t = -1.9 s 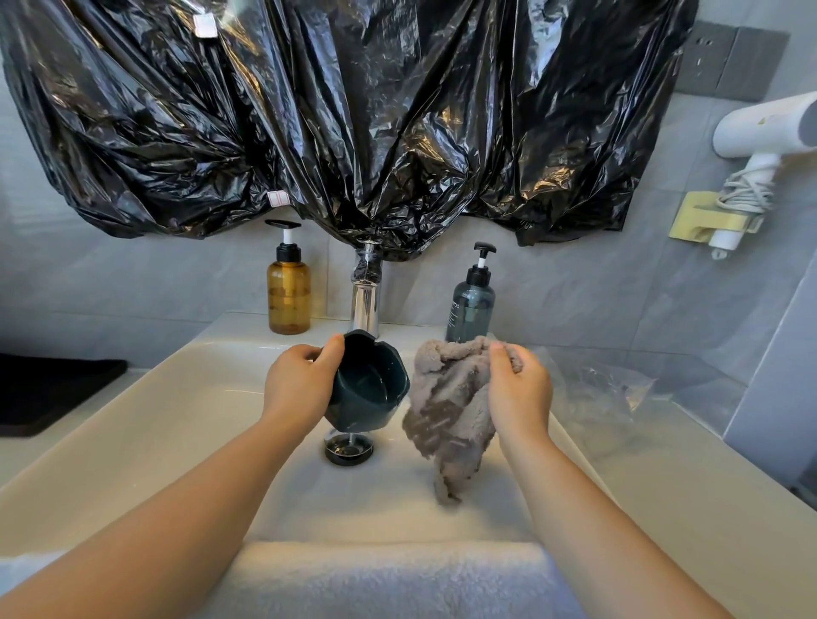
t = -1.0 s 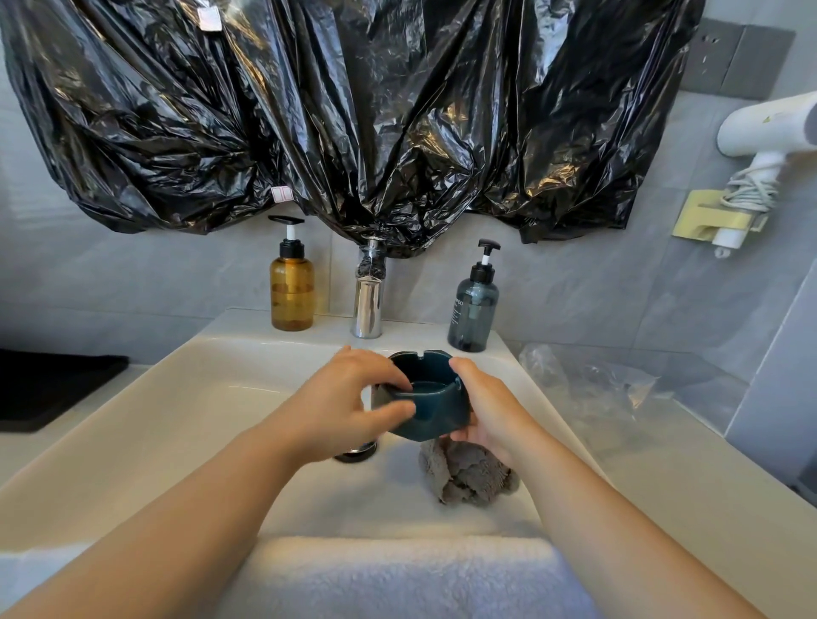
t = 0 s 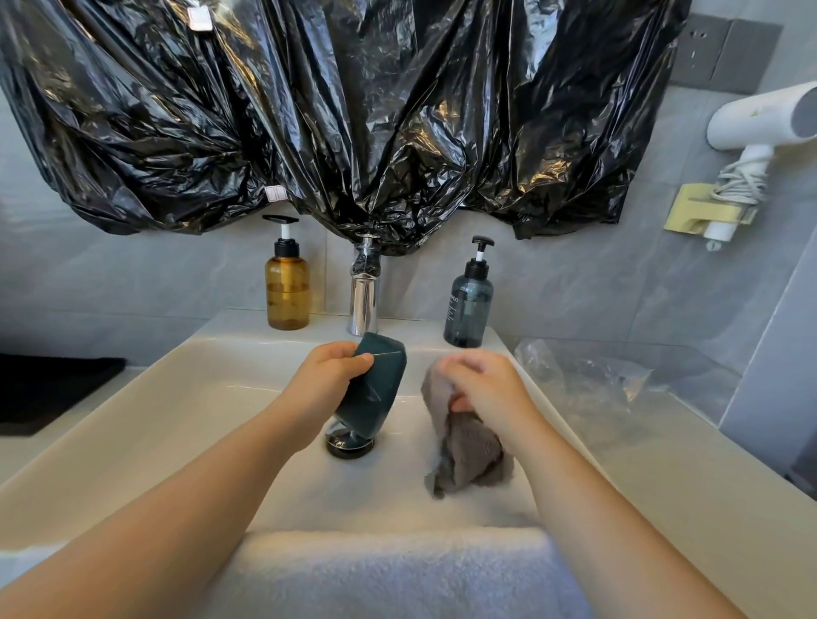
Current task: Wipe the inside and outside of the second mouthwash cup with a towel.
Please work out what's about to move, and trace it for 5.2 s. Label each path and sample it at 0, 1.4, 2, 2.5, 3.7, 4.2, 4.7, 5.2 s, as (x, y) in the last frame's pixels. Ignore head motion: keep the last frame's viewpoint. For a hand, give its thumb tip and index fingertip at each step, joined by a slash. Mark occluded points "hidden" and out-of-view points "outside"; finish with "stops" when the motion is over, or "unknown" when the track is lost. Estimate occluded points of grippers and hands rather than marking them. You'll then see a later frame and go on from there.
dark teal faceted ceramic cup: (370, 385) (388, 392) (384, 398) (392, 409) (386, 403) (387, 409) (397, 413) (386, 406)
small gray-brown towel: (465, 442) (442, 444) (430, 440) (438, 443) stops
left hand: (369, 358)/(380, 363) (382, 369)/(399, 372) (395, 379)/(403, 389) (401, 386)/(406, 405) (394, 374)/(403, 381) (394, 382)/(405, 393) (404, 384)/(408, 398) (389, 378)/(404, 383)
right hand: (441, 363)/(432, 371) (431, 350)/(419, 340) (421, 358)/(408, 350) (425, 353)/(406, 344) (428, 358)/(417, 345) (425, 363)/(412, 349) stops

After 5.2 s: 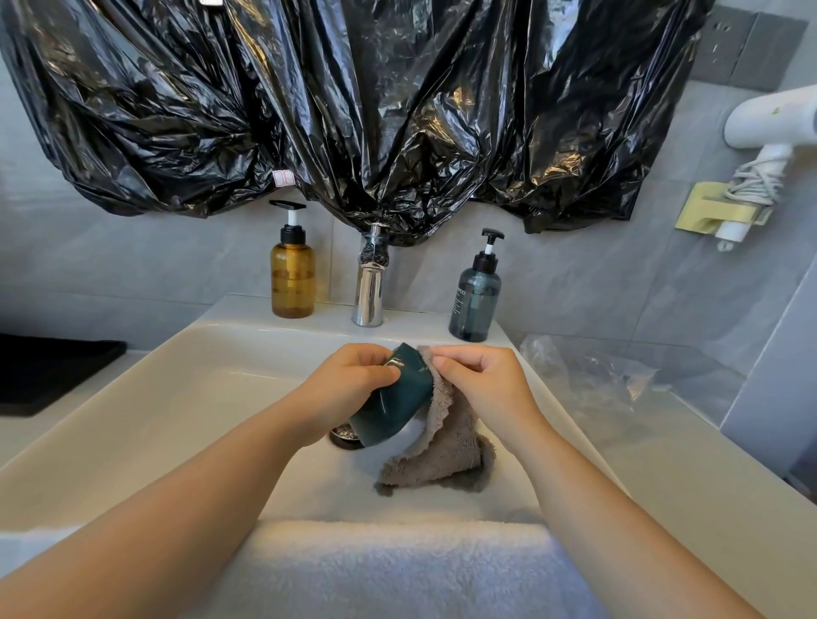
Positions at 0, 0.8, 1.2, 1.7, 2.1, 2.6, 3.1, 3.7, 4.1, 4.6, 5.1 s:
dark teal faceted ceramic cup: (392, 397) (392, 406) (391, 408) (392, 401) (393, 406) (396, 404) (398, 403) (386, 415) (400, 397) (406, 407) (409, 398)
left hand: (396, 369)/(411, 375) (409, 374)/(409, 391) (407, 377)/(412, 392) (406, 366)/(411, 382) (408, 357)/(412, 378) (407, 374)/(414, 382) (405, 377)/(415, 381) (411, 358)/(413, 386) (404, 363)/(410, 383) (418, 374)/(423, 388) (402, 370)/(416, 383)
right hand: (436, 356)/(425, 344) (429, 356)/(414, 347) (417, 355)/(402, 344) (424, 349)/(409, 336) (433, 356)/(417, 351) (422, 355)/(408, 338) (427, 346)/(412, 331) (424, 358)/(407, 348) (437, 348)/(418, 337) (435, 347)/(412, 343) (447, 343)/(423, 341)

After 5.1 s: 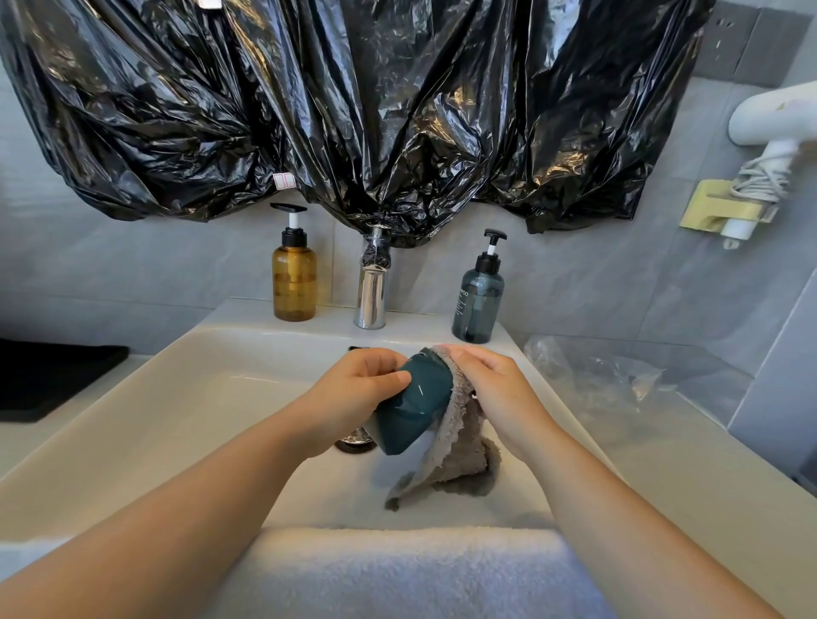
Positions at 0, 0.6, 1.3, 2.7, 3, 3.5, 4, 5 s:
dark teal faceted ceramic cup: (412, 402) (416, 405) (399, 402) (401, 409) (407, 403) (397, 410) stops
right hand: (451, 346)/(426, 343) (445, 347)/(420, 342) (429, 350)/(409, 332) (427, 353)/(408, 338) (441, 357)/(423, 357) (435, 355)/(417, 350) (435, 349)/(418, 345) (428, 346)/(409, 339)

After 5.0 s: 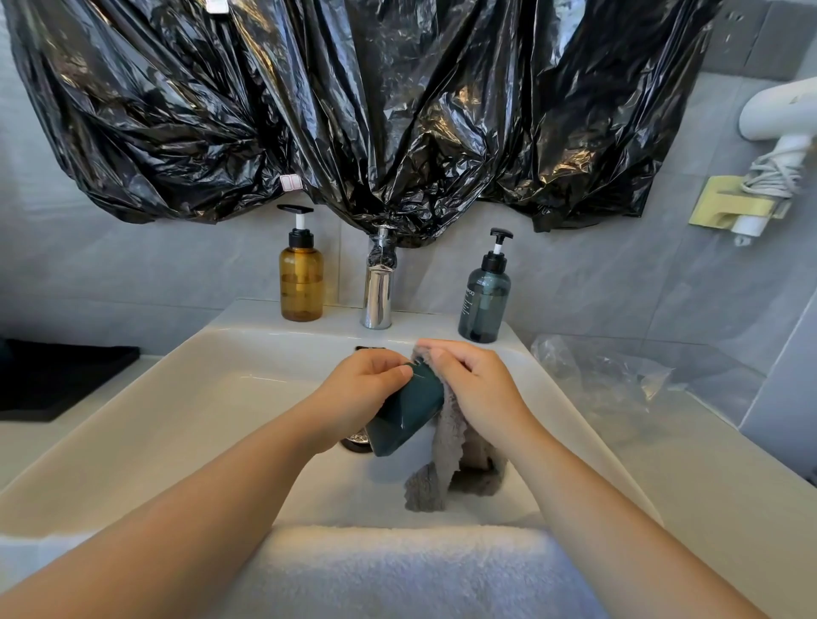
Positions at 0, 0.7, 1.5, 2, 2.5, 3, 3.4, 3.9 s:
dark teal faceted ceramic cup: (406, 407) (414, 404) (409, 404) (406, 393) (386, 386) (383, 375) (385, 384) (402, 368)
small gray-brown towel: (456, 447) (461, 442) (453, 444) (456, 436) (458, 415) (446, 419) (437, 430) (443, 438)
left hand: (409, 366)/(424, 380) (411, 375)/(428, 385) (421, 380)/(431, 377) (413, 361)/(426, 368) (391, 343)/(399, 366) (380, 314)/(393, 337) (395, 320)/(409, 346) (388, 304)/(408, 324)
right hand: (434, 346)/(415, 338) (452, 349)/(427, 348) (436, 350)/(416, 330) (454, 344)/(429, 334) (478, 326)/(495, 307) (458, 318)/(464, 314) (418, 334)/(427, 328) (453, 341)/(450, 341)

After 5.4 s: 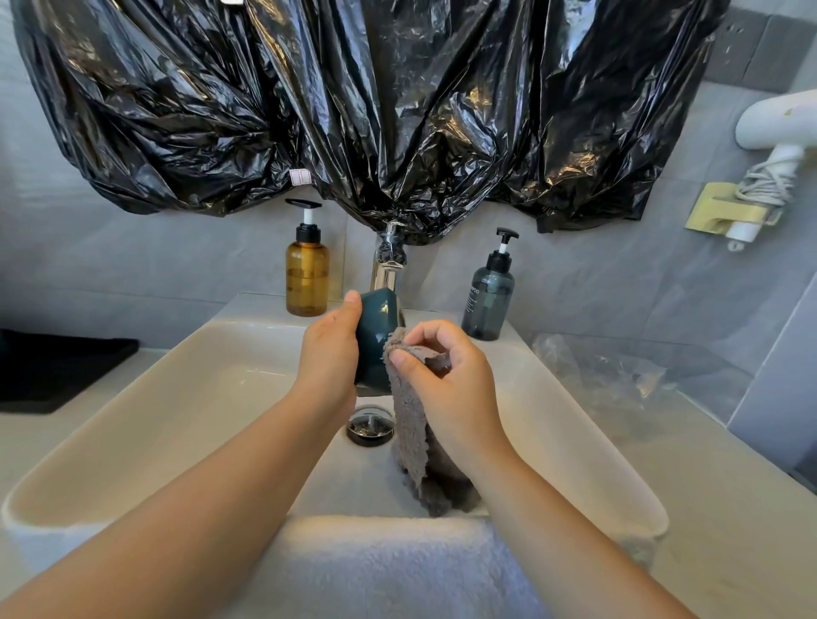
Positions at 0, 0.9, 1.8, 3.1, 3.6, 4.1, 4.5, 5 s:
dark teal faceted ceramic cup: (375, 340) (390, 341) (391, 360) (374, 361) (367, 371) (369, 372) (381, 380) (491, 464)
small gray-brown towel: (420, 434) (444, 438) (464, 430) (459, 429) (450, 457) (440, 459) (531, 400) hidden
left hand: (353, 290)/(375, 308) (355, 296)/(375, 302) (378, 305)/(399, 320) (354, 308)/(361, 324) (348, 315)/(355, 338) (354, 315)/(360, 339) (377, 317)/(383, 339) (494, 368)/(485, 427)
right hand: (394, 349)/(401, 346) (455, 340)/(456, 341) (419, 327)/(418, 326) (465, 353)/(479, 323) (405, 443)/(432, 408) (418, 436)/(447, 441) (492, 363)/(495, 374) (772, 434)/(770, 446)

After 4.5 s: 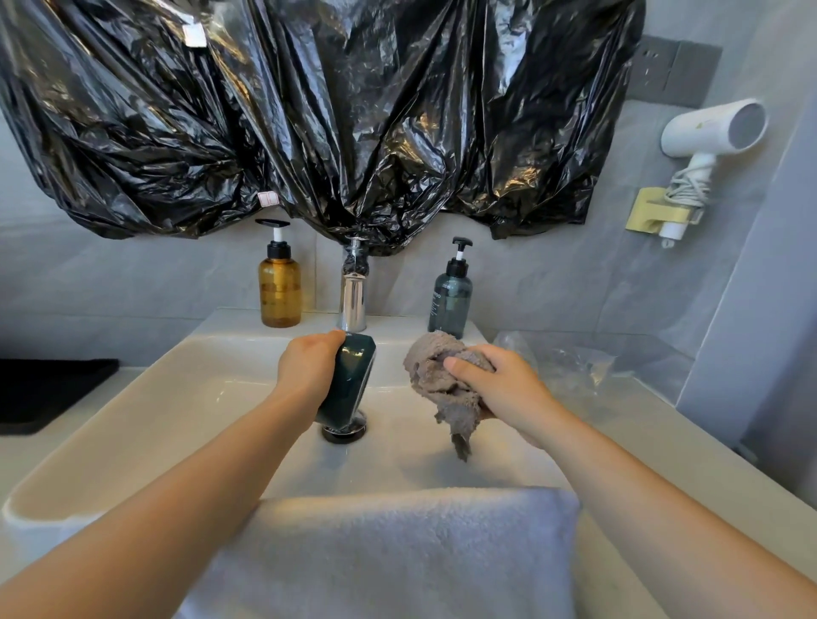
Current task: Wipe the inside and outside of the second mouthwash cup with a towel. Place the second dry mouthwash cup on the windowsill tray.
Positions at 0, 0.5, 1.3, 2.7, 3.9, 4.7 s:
dark teal faceted ceramic cup: (347, 380) (426, 439) outside outside outside hidden
small gray-brown towel: (447, 382) outside outside hidden hidden hidden
left hand: (340, 324)/(348, 344) (423, 359)/(421, 410) (548, 575)/outside outside outside unknown
right hand: (444, 359)/(447, 369) (634, 397)/(637, 406) (728, 615)/(728, 582) (662, 613)/outside outside outside

